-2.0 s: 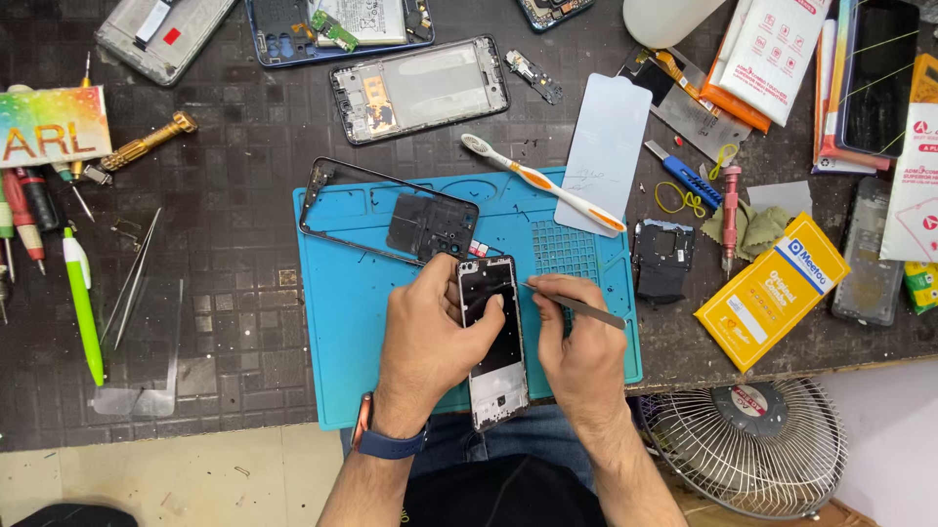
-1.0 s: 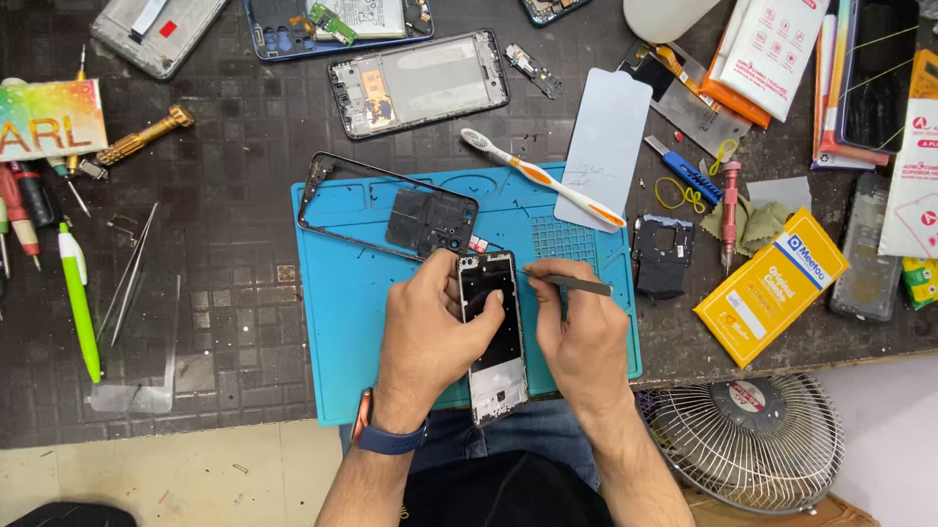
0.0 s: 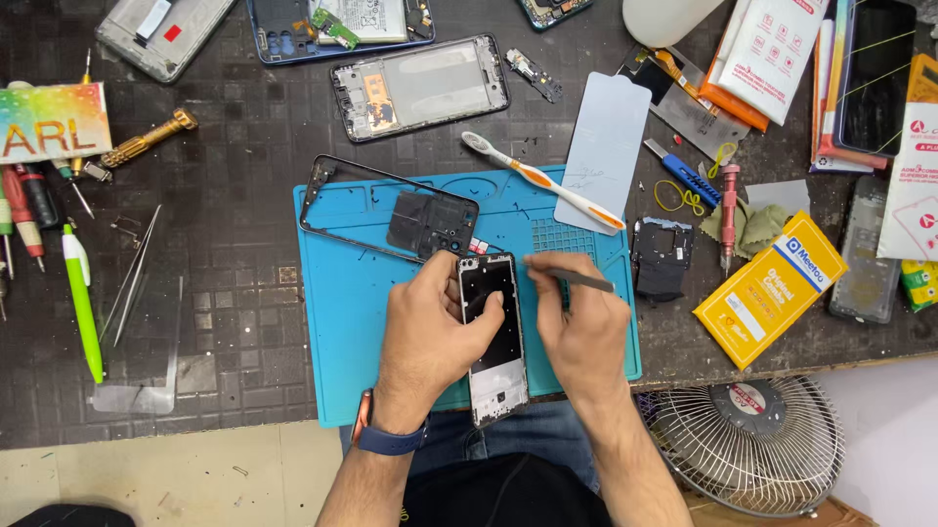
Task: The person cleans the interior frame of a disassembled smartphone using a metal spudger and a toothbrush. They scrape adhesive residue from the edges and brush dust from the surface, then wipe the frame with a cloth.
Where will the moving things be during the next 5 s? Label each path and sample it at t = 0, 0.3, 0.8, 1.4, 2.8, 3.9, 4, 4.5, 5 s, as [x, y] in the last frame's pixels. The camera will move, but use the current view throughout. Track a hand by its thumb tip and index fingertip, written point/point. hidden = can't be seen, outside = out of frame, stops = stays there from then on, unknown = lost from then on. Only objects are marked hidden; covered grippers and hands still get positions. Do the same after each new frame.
black and silver phone midframe: [492, 338] [493, 337] [496, 337] [495, 337] [466, 358] stops
flat metal spudger: [570, 277] [574, 264] [565, 267] [571, 269] [604, 390] [598, 372] [601, 385] [599, 360] [595, 336]
left hand: [498, 295]/[472, 289] [500, 292]/[478, 283] [500, 294]/[478, 284] [498, 292]/[473, 286] [455, 360]/[420, 330] [457, 364]/[430, 325] stops
right hand: [537, 274]/[539, 260] [532, 257]/[538, 247] [531, 259]/[535, 250] [535, 262]/[536, 254] [566, 366]/[572, 359] [562, 347]/[567, 337] [563, 358]/[566, 348] [563, 342]/[561, 327] [556, 318]/[557, 308]

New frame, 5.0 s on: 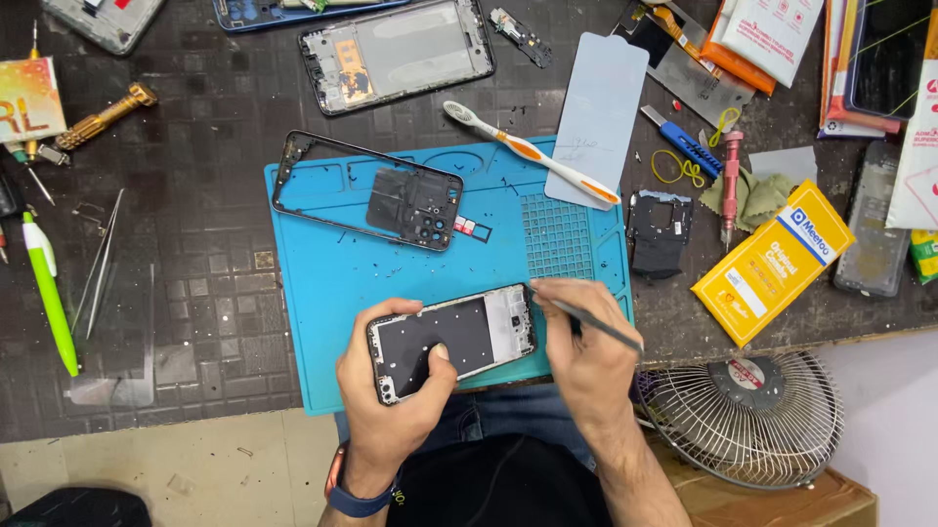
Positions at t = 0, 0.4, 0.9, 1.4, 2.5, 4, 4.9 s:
black and silver phone midframe: [453, 343] [450, 344] [450, 345] [449, 343] [451, 344] [457, 341] [476, 321]
flat metal spudger: [586, 318] [588, 322] [593, 344] [595, 336] [615, 365] [584, 352] [621, 324]
left hand: [441, 347]/[416, 306] [440, 347]/[413, 309] [440, 349]/[413, 311] [439, 348]/[414, 310] [439, 350]/[417, 310] [446, 346]/[419, 307] [460, 347]/[432, 305]
right hand: [545, 300]/[546, 289] [547, 309]/[544, 294] [554, 342]/[554, 333] [550, 332]/[552, 322] [562, 359]/[568, 348] [531, 363]/[532, 352] [576, 327]/[583, 314]

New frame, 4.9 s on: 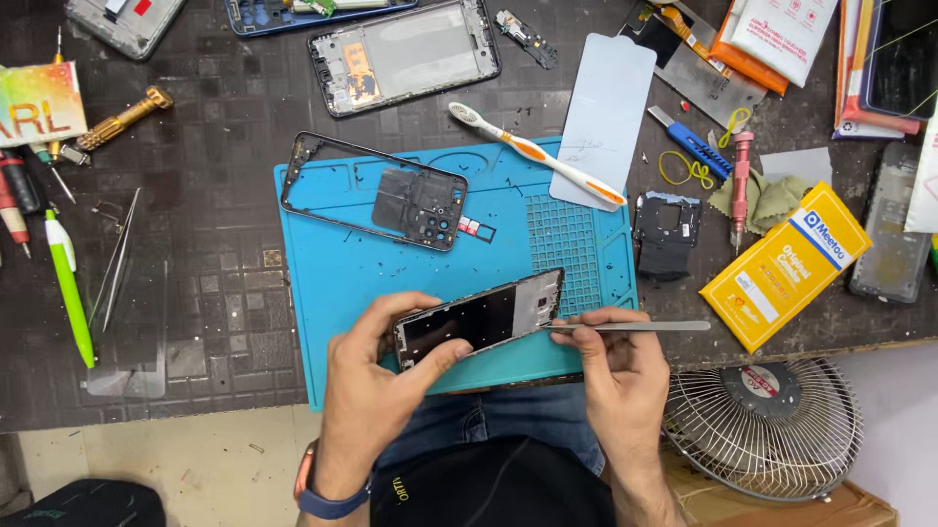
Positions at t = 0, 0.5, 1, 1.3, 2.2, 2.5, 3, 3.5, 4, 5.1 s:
flat metal spudger: [626, 326] [637, 340] [639, 339] [615, 338] [611, 344] [607, 348] [620, 345] [586, 343] [597, 341] [609, 340]
right hand: [581, 328]/[588, 316] [590, 337]/[597, 324] [592, 333]/[598, 325] [569, 336]/[573, 327] [561, 340]/[566, 331] [558, 342]/[563, 335] [572, 339]/[577, 330] [540, 342]/[541, 333] [549, 338]/[550, 332] [561, 334]/[563, 327]

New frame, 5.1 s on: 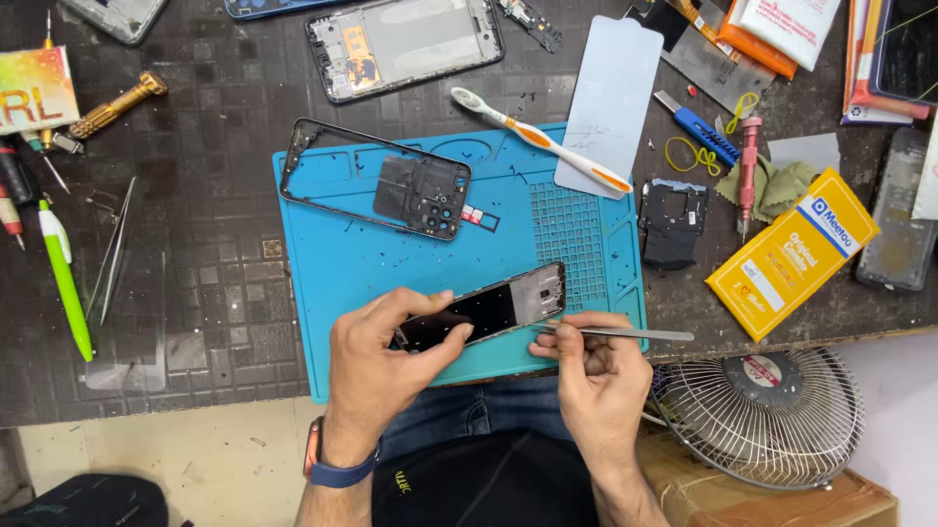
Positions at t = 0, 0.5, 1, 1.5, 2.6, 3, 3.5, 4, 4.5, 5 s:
black and silver phone midframe: [481, 313] [481, 313] [482, 313] [481, 311] [479, 312] [481, 311] [508, 301] [521, 295] stops
flat metal spudger: [613, 331] [616, 331] [615, 327] [613, 328] [578, 339] [572, 347] [570, 345] [614, 330] [594, 334] [573, 337]
left hand: [462, 328]/[441, 304] [463, 326]/[442, 305] [464, 327]/[441, 306] [464, 327]/[439, 307] [463, 326]/[437, 306] [465, 326]/[438, 308] [490, 319]/[463, 302] [504, 313]/[483, 288] stops
right hand: [564, 325]/[566, 318] [567, 326]/[570, 319] [566, 324]/[567, 317] [560, 324]/[563, 317] [524, 338]/[525, 327] [519, 340]/[520, 329] [531, 343]/[522, 331] [572, 325]/[578, 316] [545, 330]/[552, 325] [532, 334]/[534, 326]

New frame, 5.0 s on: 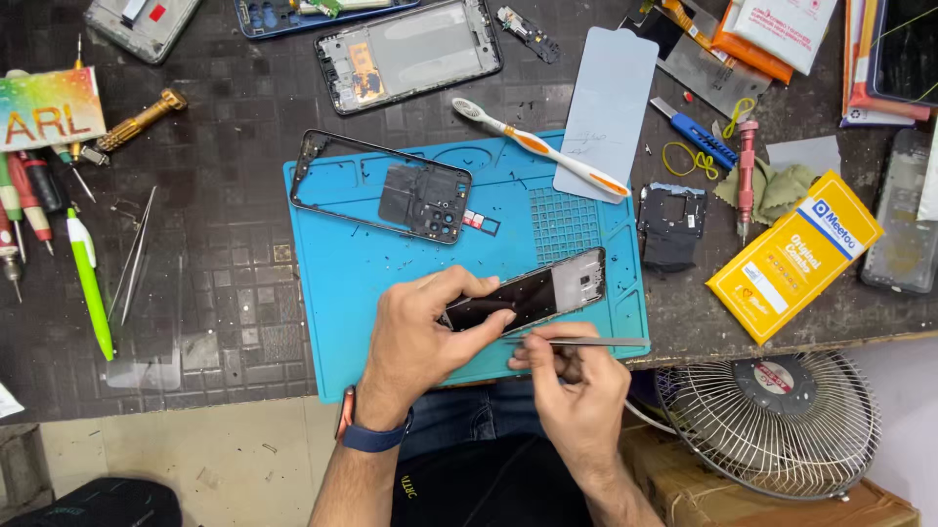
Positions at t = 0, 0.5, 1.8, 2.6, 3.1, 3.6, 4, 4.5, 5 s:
black and silver phone midframe: [523, 297] [522, 298] [524, 296] [508, 311] [494, 269] stops
flat metal spudger: [576, 341] [581, 342] [536, 348] [649, 411] [598, 406] [595, 399] [592, 400] [579, 394] [583, 378]
left hand: [507, 315]/[486, 290] [507, 314]/[483, 288] [510, 312]/[477, 290] [518, 327]/[485, 311] [509, 276]/[478, 267] [508, 277]/[475, 266] [510, 278]/[477, 267] stops
right hand: [535, 338]/[537, 330] [534, 338]/[538, 334] [486, 352]/[493, 344] [597, 385]/[613, 373] [558, 369]/[575, 362] [556, 362]/[571, 356] [553, 362]/[568, 356] [546, 348]/[557, 343] [550, 342]/[563, 335]

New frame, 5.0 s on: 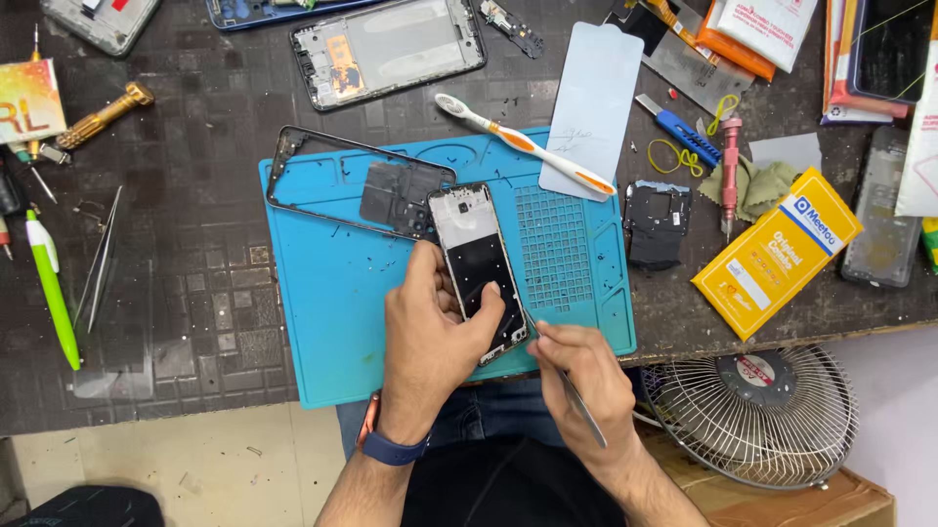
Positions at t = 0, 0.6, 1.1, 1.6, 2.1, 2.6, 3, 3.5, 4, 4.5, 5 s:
flat metal spudger: [569, 384] [555, 347] [619, 364] [606, 336] [609, 333] [607, 334] [600, 310] [602, 337] [599, 312] stops
right hand: [535, 347]/[548, 341] [525, 319]/[536, 307] [578, 352]/[578, 339] [563, 339]/[567, 329] [563, 335]/[566, 324] [560, 332]/[566, 323] [556, 325]/[558, 321] [552, 331]/[557, 323] [553, 325]/[555, 320] [548, 329]/[551, 325] [546, 330]/[545, 329]

